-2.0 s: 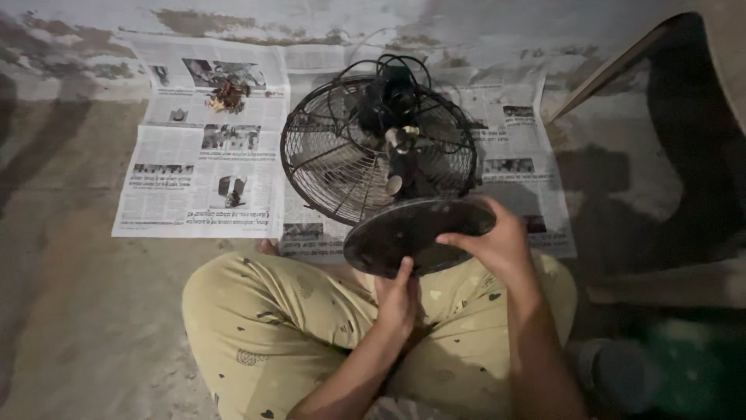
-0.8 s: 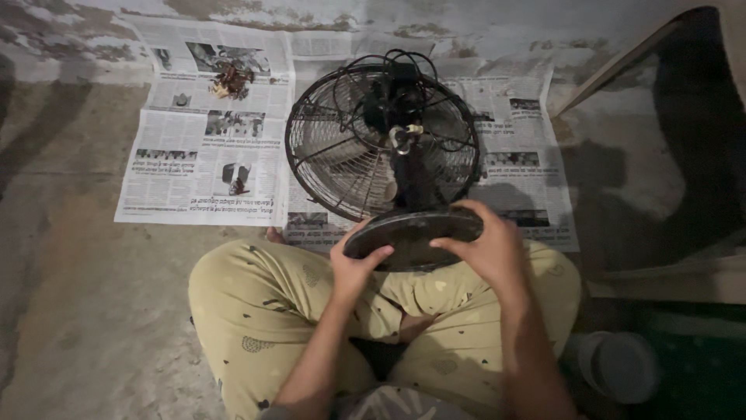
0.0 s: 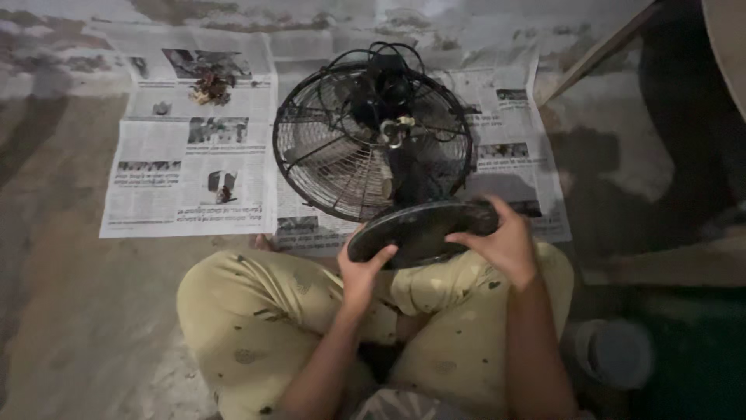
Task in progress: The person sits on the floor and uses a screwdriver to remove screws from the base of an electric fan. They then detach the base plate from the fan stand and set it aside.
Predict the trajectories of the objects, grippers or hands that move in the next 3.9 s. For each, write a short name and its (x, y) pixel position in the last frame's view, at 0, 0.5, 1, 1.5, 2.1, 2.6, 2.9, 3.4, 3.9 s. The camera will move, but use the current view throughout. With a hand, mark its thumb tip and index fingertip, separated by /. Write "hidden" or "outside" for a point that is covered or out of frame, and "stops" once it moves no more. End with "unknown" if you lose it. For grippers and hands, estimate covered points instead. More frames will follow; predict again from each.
black electric table fan: (390, 156) (393, 158) (391, 160) (392, 156) (396, 151) (383, 156) (383, 155) (387, 156) (380, 130)
red-handled screwdriver: hidden hidden hidden (476, 203) (626, 264) (436, 297) (512, 303) (497, 230) (517, 177)
left hand: (391, 248)/(374, 227) (381, 261)/(363, 251) (367, 272)/(334, 260) (374, 270)/(347, 260) (393, 241)/(383, 230) (392, 239)/(380, 222) (390, 239)/(375, 221) (389, 240)/(380, 228) (379, 195)/(366, 181)
right hand: (449, 234)/(470, 199) (543, 184)/(537, 169) (466, 236)/(461, 209) (484, 224)/(486, 206) (601, 248)/(616, 246) (411, 270)/(421, 271) (495, 255)/(486, 245) (463, 219)/(490, 218) (468, 158)/(502, 163)

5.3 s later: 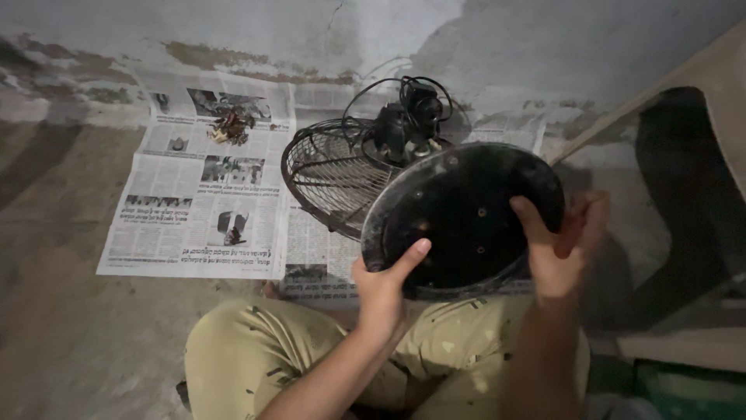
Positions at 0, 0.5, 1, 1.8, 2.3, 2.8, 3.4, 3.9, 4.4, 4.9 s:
black electric table fan: (420, 181) (428, 210) (431, 219) stops
red-handled screwdriver: (568, 236) (570, 283) (607, 330) (495, 371) (490, 373) (490, 372) (498, 369) (498, 374) (497, 370) (454, 389)
left hand: (425, 246)/(411, 229) (450, 302)/(435, 278) (452, 309)/(431, 278) (458, 311)/(438, 280) stops
right hand: (517, 204)/(564, 216) (529, 268)/(558, 271) (607, 291)/(582, 286) (476, 339)/(481, 329) (469, 343)/(476, 331) (474, 341)/(478, 330) (474, 328)/(476, 328) (475, 335)/(473, 339) (471, 334)/(470, 340) (480, 332)/(480, 323)

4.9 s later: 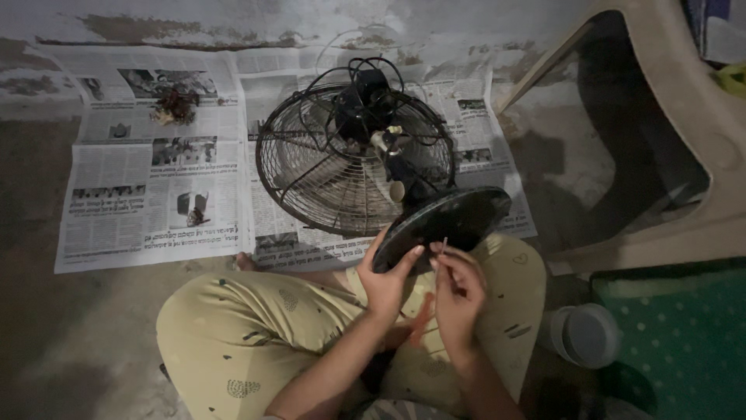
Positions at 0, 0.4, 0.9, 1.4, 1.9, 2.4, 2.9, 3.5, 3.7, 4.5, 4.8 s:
small metal screw: (444, 245) (561, 190) hidden hidden hidden hidden hidden hidden hidden hidden hidden
right hand: (440, 264)/(439, 256) (563, 205)/(572, 199) (511, 209)/(512, 211) (425, 250)/(434, 239) (420, 247)/(428, 239) stops

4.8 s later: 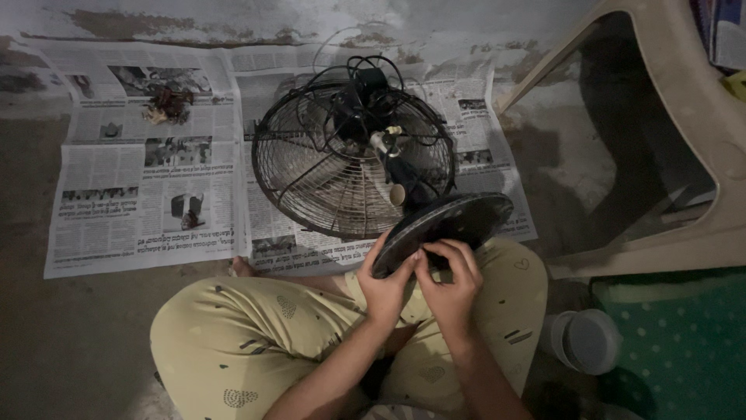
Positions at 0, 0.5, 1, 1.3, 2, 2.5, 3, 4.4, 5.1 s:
black electric table fan: (381, 168) (382, 169) (381, 167) (380, 168) (382, 168) (382, 169) (381, 169) (380, 167) (353, 79)
left hand: (415, 254)/(396, 230) (415, 255)/(396, 229) (414, 256)/(395, 229) (416, 255)/(395, 229) (416, 253)/(397, 229) (414, 255)/(396, 230) (416, 254)/(397, 229) (414, 248)/(393, 225) (369, 137)/(353, 117)
right hand: (420, 251)/(430, 244) (421, 254)/(427, 247) (420, 254)/(427, 248) (422, 255)/(426, 251) (422, 253)/(429, 244) (418, 254)/(426, 247) (420, 254)/(429, 251) (479, 215)/(481, 193) (430, 47)/(466, 44)

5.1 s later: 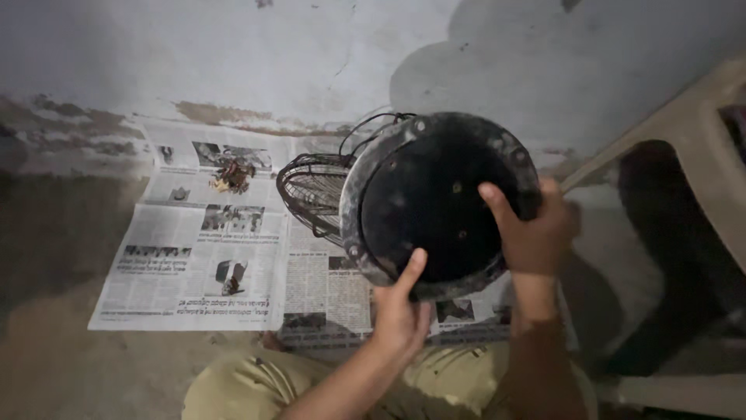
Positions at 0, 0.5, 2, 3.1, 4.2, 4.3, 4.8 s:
black electric table fan: (410, 201) (414, 198) (416, 204) (415, 207) (412, 243) stops
left hand: (419, 256)/(404, 230) (420, 250)/(404, 227) (431, 279)/(421, 260) (430, 282)/(416, 263) (398, 308)/(383, 257) (399, 303)/(385, 257) (397, 290)/(392, 263)
right hand: (485, 185)/(518, 185) (489, 197)/(520, 191) (424, 238)/(435, 231) (485, 237)/(499, 221) (460, 315)/(456, 288) (454, 321)/(456, 291) (449, 330)/(462, 296)

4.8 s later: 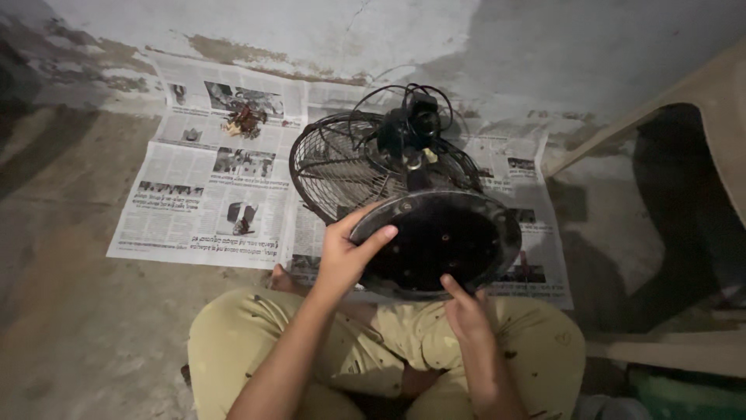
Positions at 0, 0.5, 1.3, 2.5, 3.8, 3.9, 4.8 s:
black electric table fan: (409, 187) (407, 187) (407, 186) (406, 187) (410, 178) (405, 176) (372, 168)
left hand: (392, 231)/(388, 206) (400, 243)/(390, 210) (397, 238)/(388, 202) (348, 248)/(377, 199) (383, 248)/(375, 223) (399, 241)/(393, 224) (355, 224)/(368, 214)
right hand: (445, 279)/(461, 248) (446, 276)/(461, 245) (446, 277)/(459, 250) (455, 272)/(481, 246) (447, 252)/(437, 237) (441, 249)/(428, 239) (421, 220)/(442, 203)

